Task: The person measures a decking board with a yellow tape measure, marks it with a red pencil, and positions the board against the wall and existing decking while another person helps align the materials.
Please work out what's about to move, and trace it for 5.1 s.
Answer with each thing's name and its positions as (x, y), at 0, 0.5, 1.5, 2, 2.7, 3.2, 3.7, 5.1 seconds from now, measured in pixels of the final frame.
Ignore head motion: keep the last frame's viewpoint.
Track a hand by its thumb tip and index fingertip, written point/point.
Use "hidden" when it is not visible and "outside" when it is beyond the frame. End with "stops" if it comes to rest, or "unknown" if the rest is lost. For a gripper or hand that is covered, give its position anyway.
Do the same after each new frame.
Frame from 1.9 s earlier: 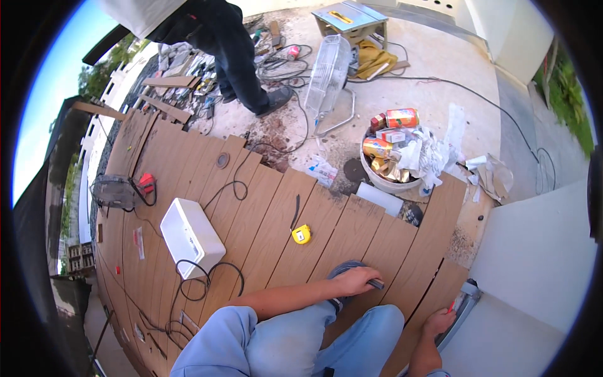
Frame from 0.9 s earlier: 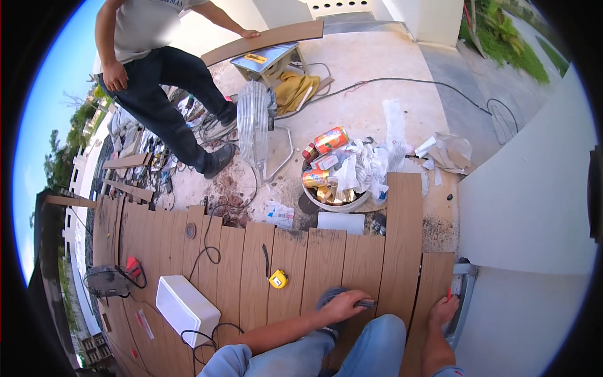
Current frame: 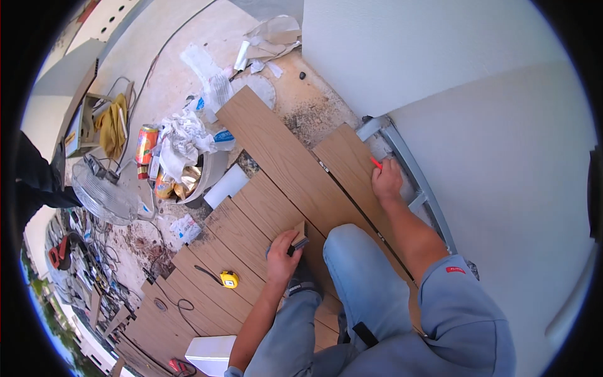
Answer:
small decking offcut: (299, 239) (297, 241) (297, 240) (335, 160) (358, 124) (357, 124) (357, 124) (323, 116)
left hand: (300, 249)/(295, 233) (299, 250)/(295, 231) (302, 246)/(297, 228) (339, 169)/(342, 148) (342, 131)/(353, 121) (347, 124)/(349, 119) (360, 119)/(351, 118) (317, 121)/(321, 108)

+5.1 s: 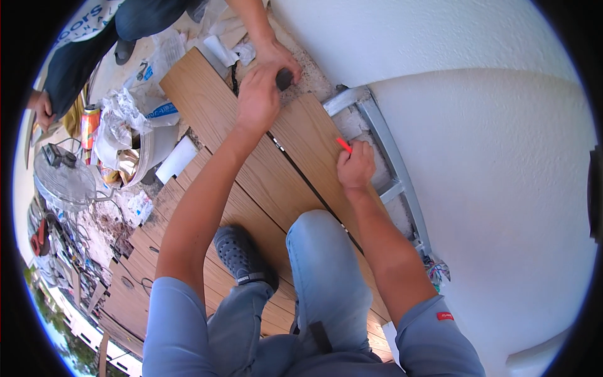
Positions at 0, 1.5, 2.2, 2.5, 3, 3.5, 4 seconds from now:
small decking offcut: (284, 79) (284, 98) stops
left hand: (274, 86)/(281, 70) (274, 158)/(278, 137) stops

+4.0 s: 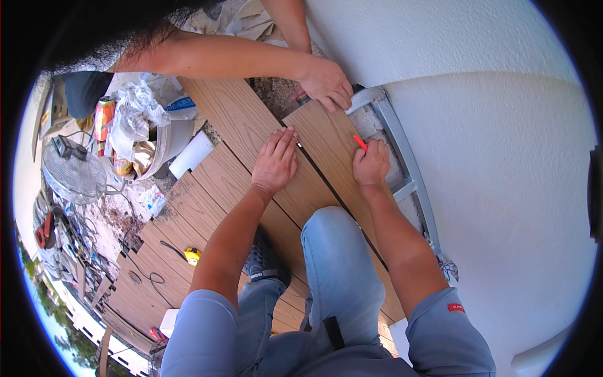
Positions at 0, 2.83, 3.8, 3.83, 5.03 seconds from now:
long brown decking board: (360, 204) (359, 198) (351, 194) (352, 195) (356, 200)

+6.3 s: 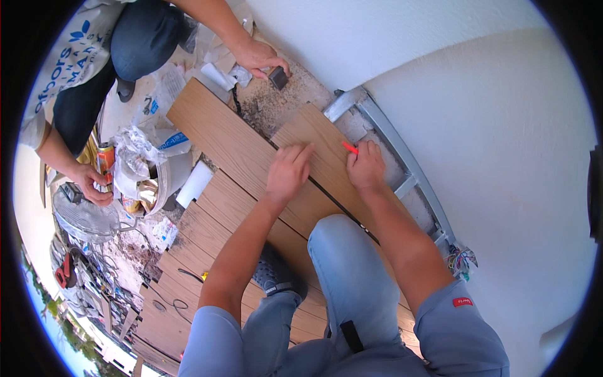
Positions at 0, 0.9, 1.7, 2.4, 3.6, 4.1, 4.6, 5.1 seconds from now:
red pencil: (350, 148) (347, 148) (353, 149) (345, 142) (378, 187) (368, 202) (386, 222) (380, 219)
long brown decking board: (358, 203) (356, 192) (350, 197) (360, 229) (384, 259) stops
left hand: (307, 163)/(310, 144) (322, 107)/(330, 115) (317, 99)/(319, 104) (249, 338)/(241, 317) unknown
right hand: (355, 153)/(357, 147) (353, 153)/(356, 144) (357, 154)/(360, 148) (351, 147)/(355, 144) (374, 200)/(379, 199) (365, 215)/(372, 203) (379, 226)/(383, 224) (373, 227)/(376, 225)

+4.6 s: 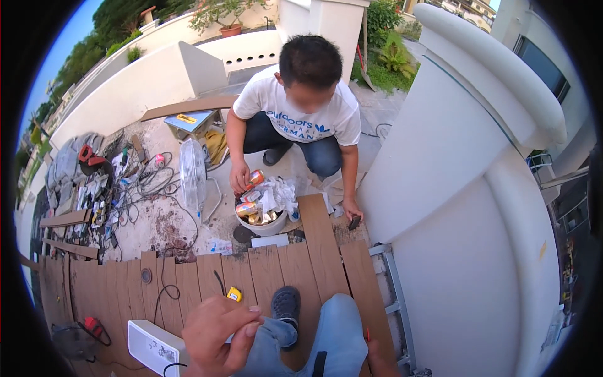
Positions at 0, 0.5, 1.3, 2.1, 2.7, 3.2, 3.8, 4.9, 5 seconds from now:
left hand: (253, 323)/(253, 310) (292, 344)/(289, 330) (294, 341)/(292, 326) (279, 339)/(277, 323) (276, 341)/(275, 326) (280, 339)/(281, 320) (286, 336)/(283, 320) (296, 343)/(291, 328) (304, 345)/(307, 329)
right hand: (362, 335)/(364, 338) (357, 336)/(358, 339) (353, 337)/(355, 340) (354, 335)/(357, 337) (356, 328)/(351, 331) stops

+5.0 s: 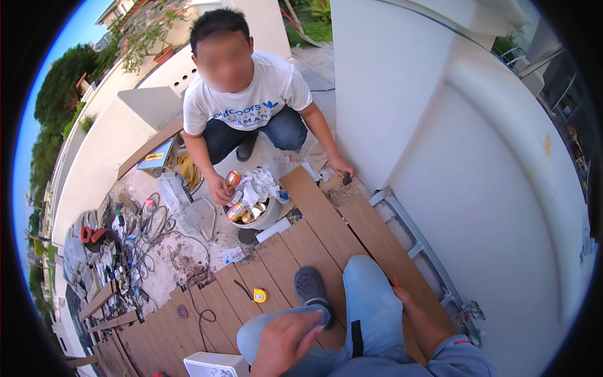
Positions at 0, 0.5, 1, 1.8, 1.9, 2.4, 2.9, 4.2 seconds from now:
red pencil: (396, 282) (395, 290) (393, 295) (390, 297) (390, 298) (397, 307) (402, 317) (413, 359)
left hand: (316, 329)/(313, 313) outside (289, 310)/(279, 316) (317, 314)/(317, 297) (315, 313)/(315, 294) (312, 307)/(309, 290) (336, 320)/(339, 305) (345, 262)/(349, 259)
right hand: (391, 285)/(386, 289) (390, 291)/(388, 295) (387, 299)/(386, 302) (382, 298)/(382, 304) (382, 297)/(382, 303) (397, 310)/(396, 313) (404, 325)/(416, 319) (407, 365)/(418, 364)

